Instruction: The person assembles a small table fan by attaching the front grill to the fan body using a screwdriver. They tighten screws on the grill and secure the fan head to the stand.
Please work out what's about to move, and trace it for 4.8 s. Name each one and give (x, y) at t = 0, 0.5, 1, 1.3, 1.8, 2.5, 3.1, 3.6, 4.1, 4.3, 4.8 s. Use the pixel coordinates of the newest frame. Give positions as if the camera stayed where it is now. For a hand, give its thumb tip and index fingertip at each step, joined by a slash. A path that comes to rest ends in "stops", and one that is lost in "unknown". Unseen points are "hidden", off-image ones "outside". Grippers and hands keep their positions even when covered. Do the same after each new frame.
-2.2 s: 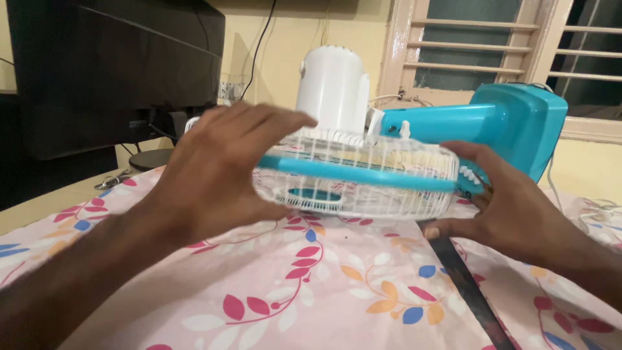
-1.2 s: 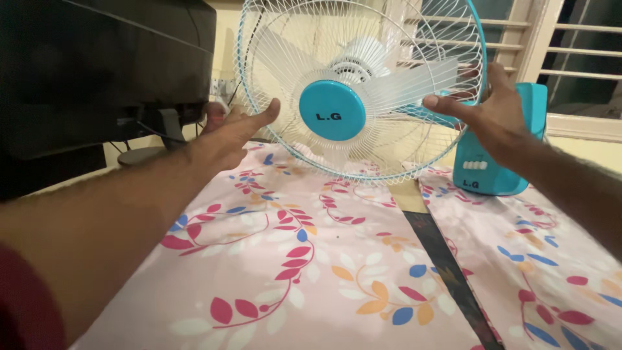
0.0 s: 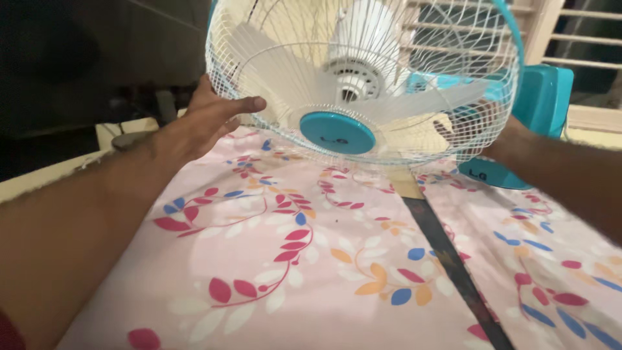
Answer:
teal and white table fan: (379, 87) (396, 70) (407, 96) (397, 105) (396, 111) (386, 106) (388, 111) (393, 112) (372, 106) (369, 112) (373, 113)
left hand: (261, 104)/(228, 70) (264, 20)/(249, 47) (265, 44)/(249, 87) (257, 58)/(257, 103) (246, 74)/(255, 124) (240, 95)/(250, 94) (256, 74)/(275, 102) (254, 78)/(273, 91) (229, 80)/(251, 85) (229, 86)/(251, 92) (229, 89)/(226, 90)
right hand: (419, 107)/(413, 99) (476, 72)/(463, 66) (476, 92)/(457, 90) (470, 101)/(450, 100) (445, 125)/(431, 124) (429, 134)/(428, 132) (443, 160)/(450, 130) (460, 145)/(457, 117) (448, 145)/(442, 118) (444, 144)/(438, 117) (462, 171)/(472, 142)

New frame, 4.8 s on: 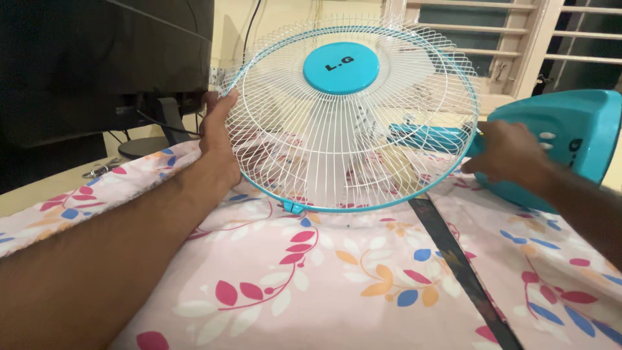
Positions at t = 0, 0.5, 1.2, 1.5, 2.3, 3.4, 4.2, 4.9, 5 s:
teal and white table fan: (374, 115) (374, 115) (374, 114) (378, 106) (379, 117) (389, 105) stops
yellow-handled screwdriver: hidden (515, 157) (473, 155) (476, 175) (510, 114) (381, 187) (375, 184) (368, 194) (374, 193)
left hand: (231, 93)/(228, 94) (230, 95)/(233, 97) (247, 107)/(253, 146) (262, 94)/(279, 122) (256, 103)/(286, 128) (298, 104)/(306, 125) (298, 108)/(304, 129) stops
right hand: (465, 171)/(473, 142) (476, 152)/(472, 140) (487, 104)/(467, 129) (485, 111)/(453, 138) (498, 115)/(501, 93) (370, 190)/(373, 183) (374, 176)/(382, 184) (369, 181)/(379, 207) (366, 193)/(376, 207)

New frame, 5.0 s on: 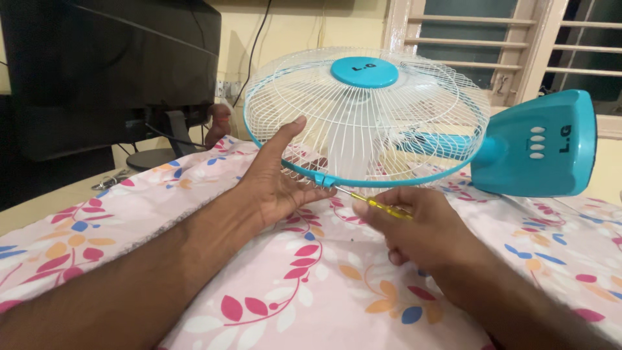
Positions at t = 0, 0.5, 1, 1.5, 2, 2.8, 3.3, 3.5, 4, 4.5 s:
yellow-handled screwdriver: (375, 203) (365, 203) (377, 204) (377, 191) (371, 207) (368, 208) (379, 196) (374, 200) (374, 199) (498, 138)
right hand: (367, 204)/(377, 217) (367, 204)/(373, 216) (368, 205)/(372, 217) (371, 202)/(375, 190) (373, 198)/(361, 222) (365, 188)/(366, 224) (359, 193)/(375, 207) (362, 177)/(375, 215) (361, 195)/(378, 216) (458, 167)/(485, 175)

